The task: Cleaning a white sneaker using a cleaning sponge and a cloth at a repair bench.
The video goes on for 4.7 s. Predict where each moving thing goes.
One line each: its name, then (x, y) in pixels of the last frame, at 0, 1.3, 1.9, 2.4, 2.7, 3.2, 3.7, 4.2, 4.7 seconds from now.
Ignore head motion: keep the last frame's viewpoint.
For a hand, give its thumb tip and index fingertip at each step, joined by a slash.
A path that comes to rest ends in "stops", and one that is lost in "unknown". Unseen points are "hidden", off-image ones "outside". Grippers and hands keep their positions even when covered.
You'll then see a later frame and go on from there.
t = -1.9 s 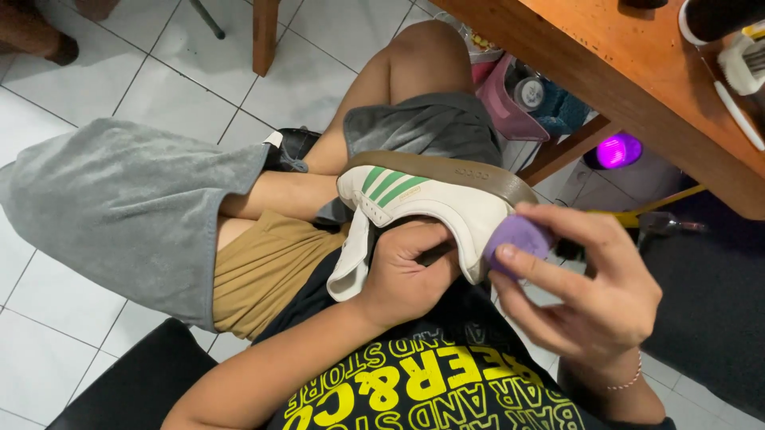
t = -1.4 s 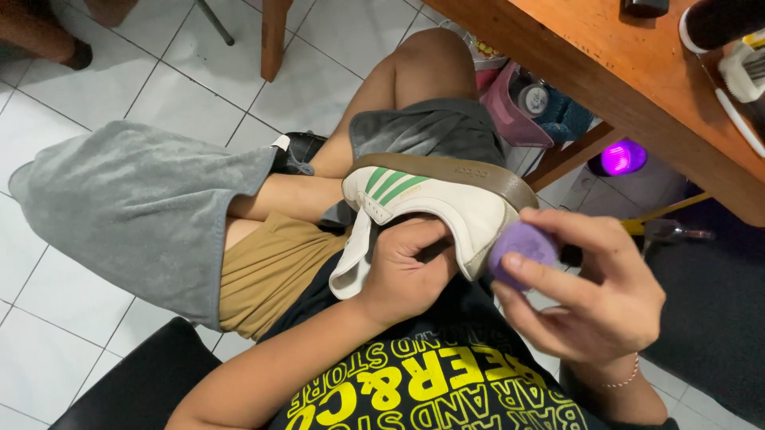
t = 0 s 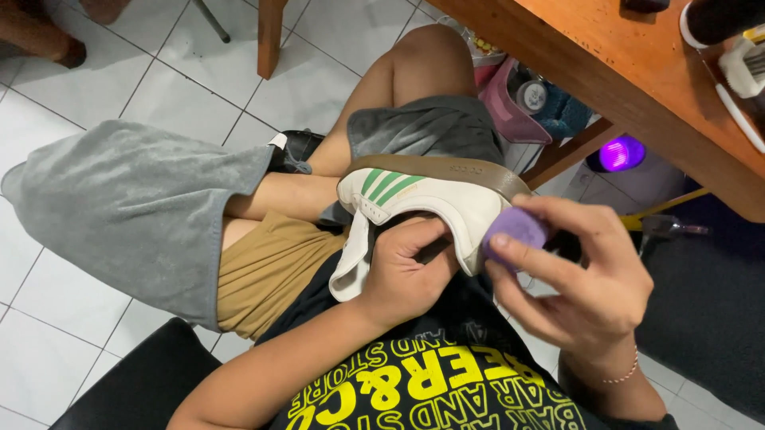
white sneaker with green stripes: (434, 205) (441, 202) (448, 197) (447, 197) (447, 195) (445, 191) stops
purple cleaning sponge: (514, 236) (546, 224) (528, 248) (553, 226) (549, 224) (535, 216) (524, 245) (539, 198) (579, 189)
left hand: (472, 240)/(479, 240) (486, 260)/(472, 256) (489, 253)/(480, 250) (492, 256)/(485, 251) (490, 250)/(486, 245) (487, 245)/(489, 240) (486, 244)/(480, 242) (484, 246)/(489, 239) (478, 243)/(480, 235)
right hand: (490, 250)/(499, 239) (543, 253)/(561, 223) (498, 263)/(517, 256) (520, 235)/(544, 227) (518, 235)/(541, 225) (509, 233)/(526, 222) (496, 264)/(515, 248) (513, 213)/(530, 197) (587, 208)/(593, 187)

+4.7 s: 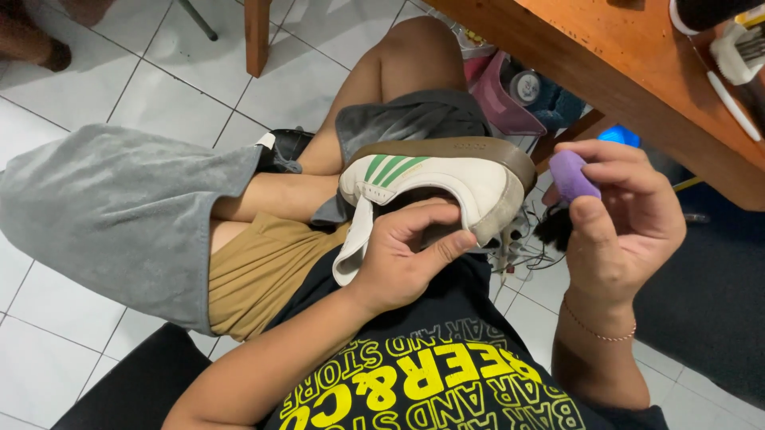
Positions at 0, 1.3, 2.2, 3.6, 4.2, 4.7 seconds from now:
white sneaker with green stripes: (435, 183) (413, 194) (416, 193) (416, 187) (415, 185) (416, 194)
purple cleaning sponge: (573, 179) (507, 219) (507, 213) (511, 197) (522, 178) (504, 210)
left hand: (471, 237)/(473, 229) (482, 249)/(457, 252) (482, 247)/(451, 254) (456, 237)/(463, 222) (470, 248)/(465, 247) (468, 250)/(450, 264)
right hand: (581, 199)/(586, 177) (499, 245)/(498, 220) (502, 238)/(499, 217) (498, 222)/(508, 198) (502, 206)/(513, 186) (500, 245)/(505, 222)

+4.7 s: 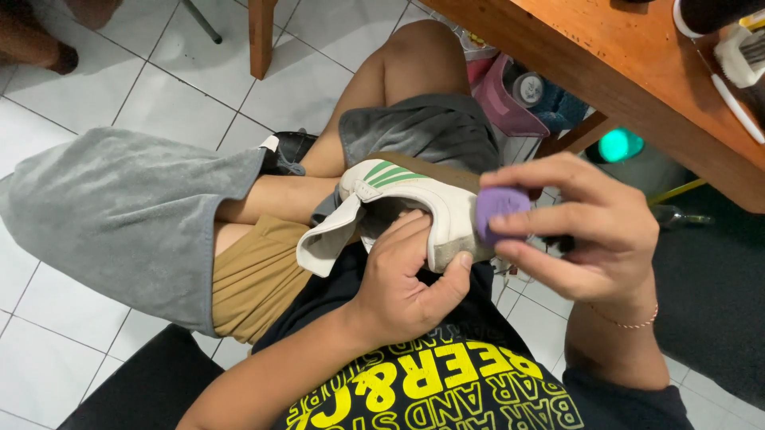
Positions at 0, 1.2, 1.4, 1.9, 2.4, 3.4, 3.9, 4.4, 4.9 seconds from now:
white sneaker with green stripes: (415, 198) (410, 200) (414, 200) (411, 199) (410, 198) (439, 231) (405, 213) stops
purple cleaning sponge: (502, 215) (496, 236) (513, 192) (498, 230) (502, 190) (604, 162) (505, 267) (500, 222) (498, 267)
left hand: (466, 254)/(448, 268) (460, 255)/(433, 273) (459, 256)/(434, 274) (462, 256)/(433, 277) (458, 255)/(437, 269) (507, 324)/(454, 313) (491, 283)/(460, 271) (483, 274)/(451, 277) (496, 284)/(452, 282)
right hand: (498, 249)/(503, 226) (496, 271)/(495, 250) (499, 218)/(511, 198) (489, 264)/(497, 242) (478, 219)/(498, 196) (658, 159)/(628, 125) (489, 300)/(497, 277) (474, 242)/(483, 228) (488, 285)/(491, 269)

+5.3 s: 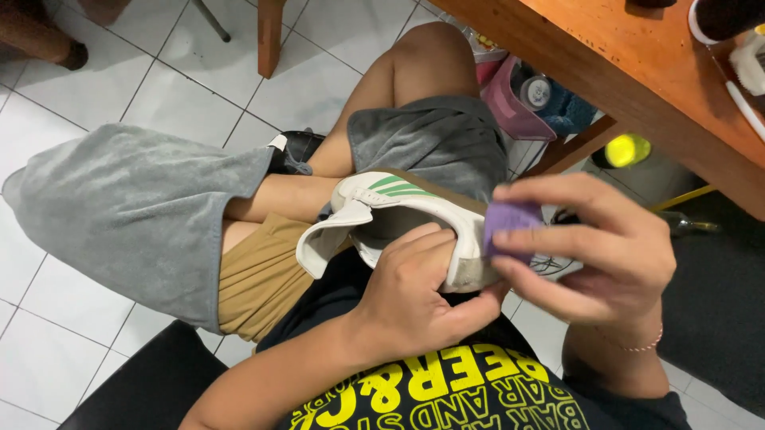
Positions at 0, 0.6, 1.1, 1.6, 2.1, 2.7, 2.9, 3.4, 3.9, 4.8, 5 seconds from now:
white sneaker with green stripes: (414, 214) (415, 213) (409, 216) (406, 212) (403, 216) (422, 220) (420, 216) (453, 232) (448, 216) (439, 216) (438, 214)
purple cleaning sponge: (513, 229) (502, 279) (509, 228) (490, 262) (509, 238) (590, 177) (602, 157) (613, 163) (578, 245) (529, 251) (497, 288)
left hand: (498, 281)/(472, 282) (509, 296)/(467, 284) (499, 284)/(470, 280) (502, 293)/(455, 278) (500, 293)/(475, 278) (478, 259)/(480, 265) (436, 223)/(410, 266) (420, 293)/(486, 291) (424, 267)/(498, 228) (442, 264)/(496, 248) (438, 261)/(497, 240)
right hand: (490, 257)/(503, 238) (491, 315)/(495, 291) (483, 246)/(491, 233) (472, 298)/(474, 280) (485, 268)/(499, 241) (645, 179)/(613, 151) (665, 140)/(611, 130) (653, 170)/(617, 139) (548, 285)/(591, 256) (501, 285)/(524, 256) (472, 317)/(493, 295)

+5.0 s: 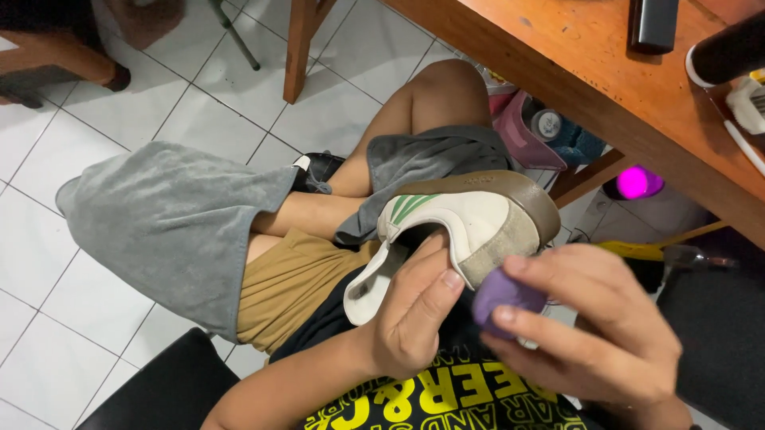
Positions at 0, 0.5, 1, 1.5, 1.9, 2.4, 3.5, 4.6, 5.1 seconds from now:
white sneaker with green stripes: (455, 231) (457, 234) (449, 229) (446, 230) (443, 229) (440, 229) (446, 229) (466, 225) (463, 236)
purple cleaning sponge: (508, 302) (516, 278) (499, 319) (512, 287) (521, 263) (515, 250) (498, 276) (561, 233) (573, 256)
left hand: (454, 272)/(508, 257) (455, 276)/(509, 263) (442, 270)/(493, 253) (442, 270)/(492, 252) (439, 269)/(486, 253) (433, 264)/(488, 245) (445, 263)/(492, 242) (472, 246)/(514, 254) (453, 255)/(442, 287)
right hand: (484, 330)/(504, 308) (491, 311)/(511, 287) (481, 356)/(500, 330) (491, 321)/(513, 295) (497, 291)/(522, 271) (494, 274)/(515, 256) (480, 301)/(495, 283) (543, 261)/(585, 237) (569, 285)/(593, 254)

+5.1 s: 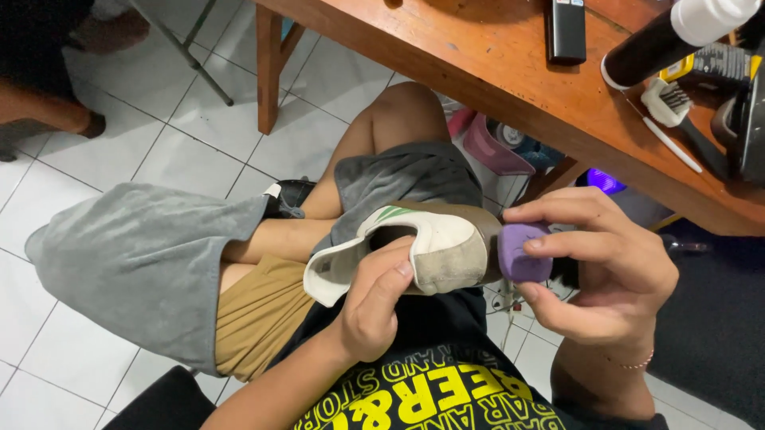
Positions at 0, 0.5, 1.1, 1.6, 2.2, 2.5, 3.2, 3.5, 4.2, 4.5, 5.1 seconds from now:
white sneaker with green stripes: (416, 242) (411, 245) (404, 237) (408, 242) (370, 224) (318, 233) (367, 224) (375, 217) (390, 227) (383, 232) (388, 242)
purple cleaning sponge: (524, 252) (501, 244) (470, 281) (490, 188) (503, 47) stops
left hand: (407, 261)/(403, 294) (426, 268)/(422, 297) (426, 264)/(421, 292) (419, 265)/(412, 295) (398, 250)/(398, 210) (356, 241)/(373, 239) (391, 253)/(389, 212) (388, 270)/(387, 210) (367, 212)/(383, 203) (361, 232)/(379, 214) (390, 268)/(399, 231)
right hand: (516, 278)/(531, 247) (479, 259)/(495, 236) (449, 298)/(458, 274) (469, 206)/(487, 178) (470, 67)/(476, 2) (350, 263)/(277, 256) outside/(579, 423) (627, 154)/(620, 134) (418, 239)/(398, 198) (417, 250)/(400, 191) (439, 270)/(414, 173)

